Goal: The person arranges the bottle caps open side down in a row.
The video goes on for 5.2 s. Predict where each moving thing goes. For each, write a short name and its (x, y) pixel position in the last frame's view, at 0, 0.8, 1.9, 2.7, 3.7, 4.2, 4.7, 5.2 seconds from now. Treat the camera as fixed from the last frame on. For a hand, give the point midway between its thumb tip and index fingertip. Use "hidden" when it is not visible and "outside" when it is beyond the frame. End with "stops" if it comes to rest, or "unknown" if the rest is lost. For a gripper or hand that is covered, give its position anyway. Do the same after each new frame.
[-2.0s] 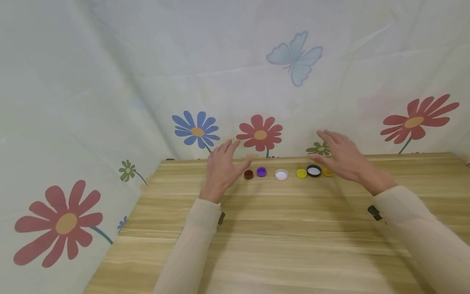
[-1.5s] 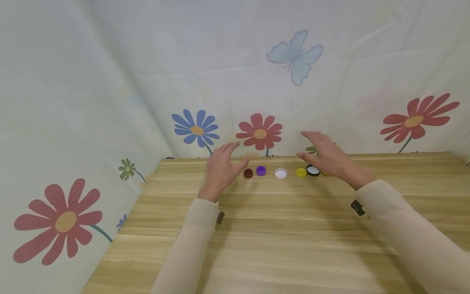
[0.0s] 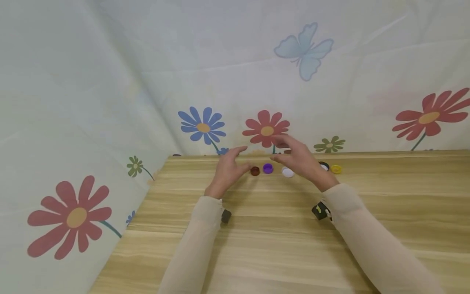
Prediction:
left hand: (244, 155) (244, 158) (246, 168) stops
right hand: (267, 148) (253, 156) (252, 163) (249, 169) (249, 163) (249, 165) stops

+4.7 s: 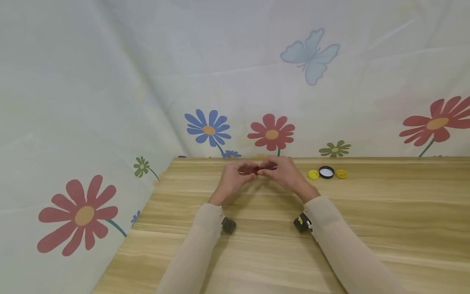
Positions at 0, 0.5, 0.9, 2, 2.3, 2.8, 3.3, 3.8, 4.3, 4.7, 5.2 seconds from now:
dark brown bottle cap: (257, 170) (258, 170) (258, 168) (257, 169) (256, 170) (255, 174) (255, 179) (254, 182) stops
left hand: (253, 170) (252, 169) (252, 168) (251, 169) (251, 170) (250, 173) (250, 180) (249, 182) stops
right hand: (254, 169) (255, 171) (254, 169) (253, 169) (253, 171) (253, 174) (253, 180) (253, 183) stops

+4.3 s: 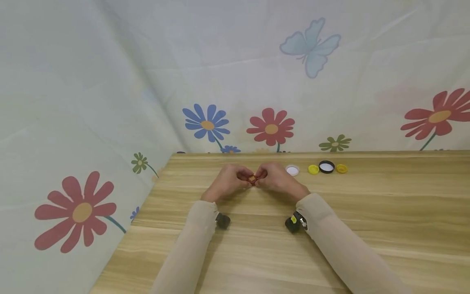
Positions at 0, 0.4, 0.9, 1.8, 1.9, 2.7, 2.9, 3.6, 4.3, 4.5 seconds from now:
left hand: (248, 179) (247, 180) (247, 181) (251, 171) (251, 169) (262, 163) (263, 163) (264, 166) stops
right hand: (251, 180) (252, 180) (252, 181) (256, 171) (257, 169) (268, 160) (268, 161) (268, 165) stops

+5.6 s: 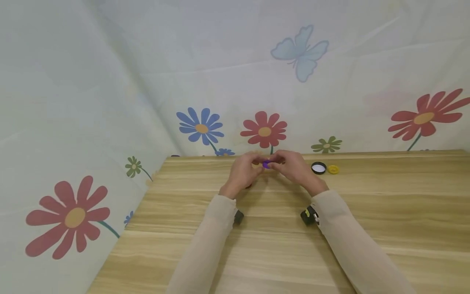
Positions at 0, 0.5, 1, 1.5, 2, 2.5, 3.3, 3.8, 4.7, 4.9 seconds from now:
purple bottle cap: (266, 164) (266, 164) (267, 164) (267, 164) (267, 165) (266, 165) (266, 169) (265, 170) (265, 176) (265, 176)
left hand: (260, 163) (261, 163) (261, 164) (260, 163) (261, 163) (260, 166) (260, 169) (259, 171) (259, 176) (259, 177)
right hand: (263, 163) (265, 165) (264, 165) (264, 163) (264, 163) (264, 165) (262, 169) (262, 171) (262, 176) (262, 177)

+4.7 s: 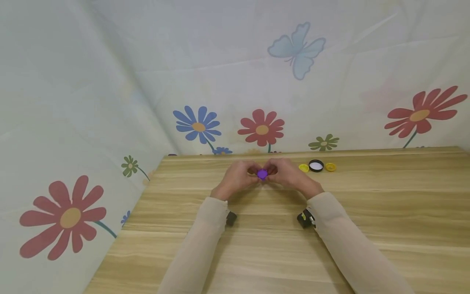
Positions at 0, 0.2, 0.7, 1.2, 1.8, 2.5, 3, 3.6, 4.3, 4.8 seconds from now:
left hand: (257, 175) (257, 175) (257, 177) (257, 178) (256, 179) (257, 177) (262, 168) (271, 164) (274, 168) (274, 170)
right hand: (259, 175) (259, 175) (260, 177) (260, 178) (260, 178) (261, 173) (266, 163) (278, 162) (280, 167) (280, 169)

